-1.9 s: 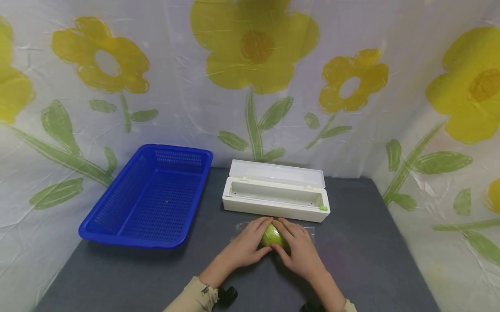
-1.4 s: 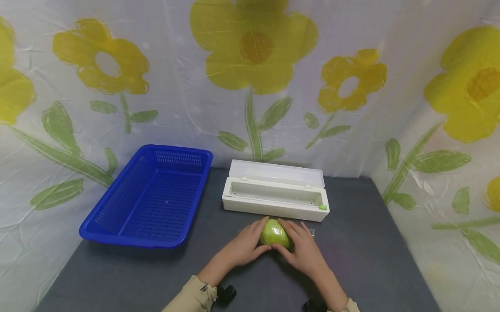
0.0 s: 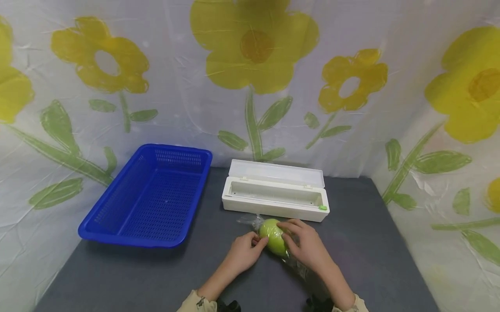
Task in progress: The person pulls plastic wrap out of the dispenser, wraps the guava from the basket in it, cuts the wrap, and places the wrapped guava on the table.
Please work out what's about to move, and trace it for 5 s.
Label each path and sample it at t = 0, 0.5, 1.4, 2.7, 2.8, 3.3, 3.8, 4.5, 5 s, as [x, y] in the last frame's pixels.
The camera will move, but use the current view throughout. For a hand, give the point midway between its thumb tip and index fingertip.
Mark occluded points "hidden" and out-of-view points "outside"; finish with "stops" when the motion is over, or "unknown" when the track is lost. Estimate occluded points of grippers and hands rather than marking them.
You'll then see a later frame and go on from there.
green guava in plastic wrap: [273, 237] [276, 238] [262, 249] stops
left hand: [261, 240] [265, 235] [251, 244] [254, 233] [254, 232] [254, 237] [252, 234] [257, 228] [258, 225]
right hand: [274, 229] [280, 228] [267, 241] [260, 235] [259, 235] [256, 239] [258, 237] [259, 234] [261, 234]

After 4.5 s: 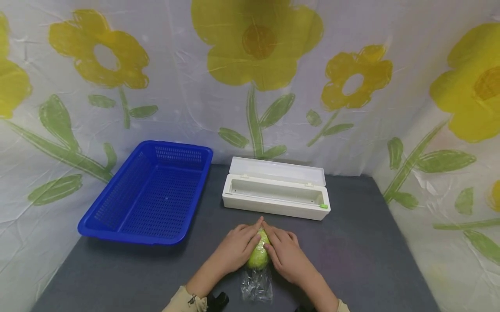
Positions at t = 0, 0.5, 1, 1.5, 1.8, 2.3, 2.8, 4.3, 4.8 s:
left hand: [258, 226] [259, 223] [257, 224] [253, 226] [256, 229] [258, 234] [257, 230] [251, 232] [257, 240]

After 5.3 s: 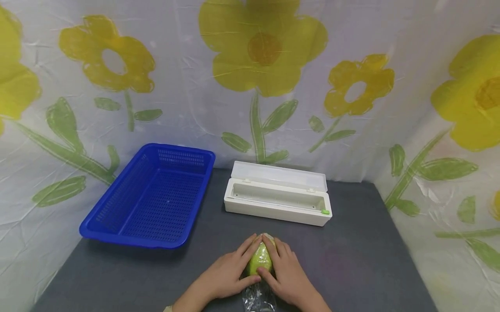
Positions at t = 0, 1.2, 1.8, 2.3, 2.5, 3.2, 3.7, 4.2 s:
left hand: [258, 254] [253, 244] [257, 236] [254, 236] [254, 237] [251, 239] [256, 247] [254, 252]

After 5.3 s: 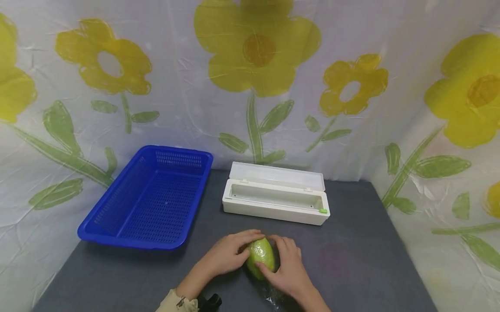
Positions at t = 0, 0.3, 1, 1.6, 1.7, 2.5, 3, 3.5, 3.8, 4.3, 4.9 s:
green guava in plastic wrap: [261, 257] [259, 252] [256, 248] [252, 246] [252, 246] [250, 245] [249, 248] stops
left hand: [253, 241] [247, 241] [241, 244] [247, 244] [247, 244] [242, 225] [243, 230] [247, 237] stops
right hand: [257, 250] [264, 250] [264, 243] [261, 235] [260, 235] [253, 228] [249, 231] [249, 230] [251, 228] [249, 228] [247, 225]

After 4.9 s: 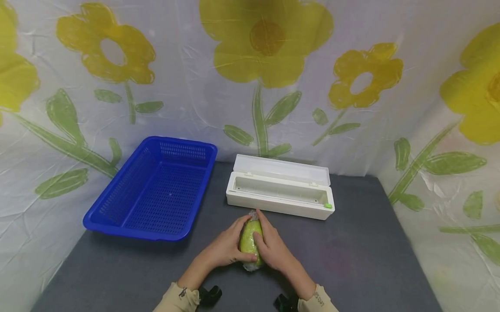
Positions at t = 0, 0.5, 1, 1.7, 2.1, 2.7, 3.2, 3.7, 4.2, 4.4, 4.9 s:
green guava in plastic wrap: [252, 244] [252, 245] [251, 245] [251, 246] [250, 246] [251, 245] [251, 245] [255, 250] [256, 251] stops
left hand: [252, 234] [253, 236] [252, 237] [252, 239] [247, 239] [251, 245] [250, 245] [252, 249] stops

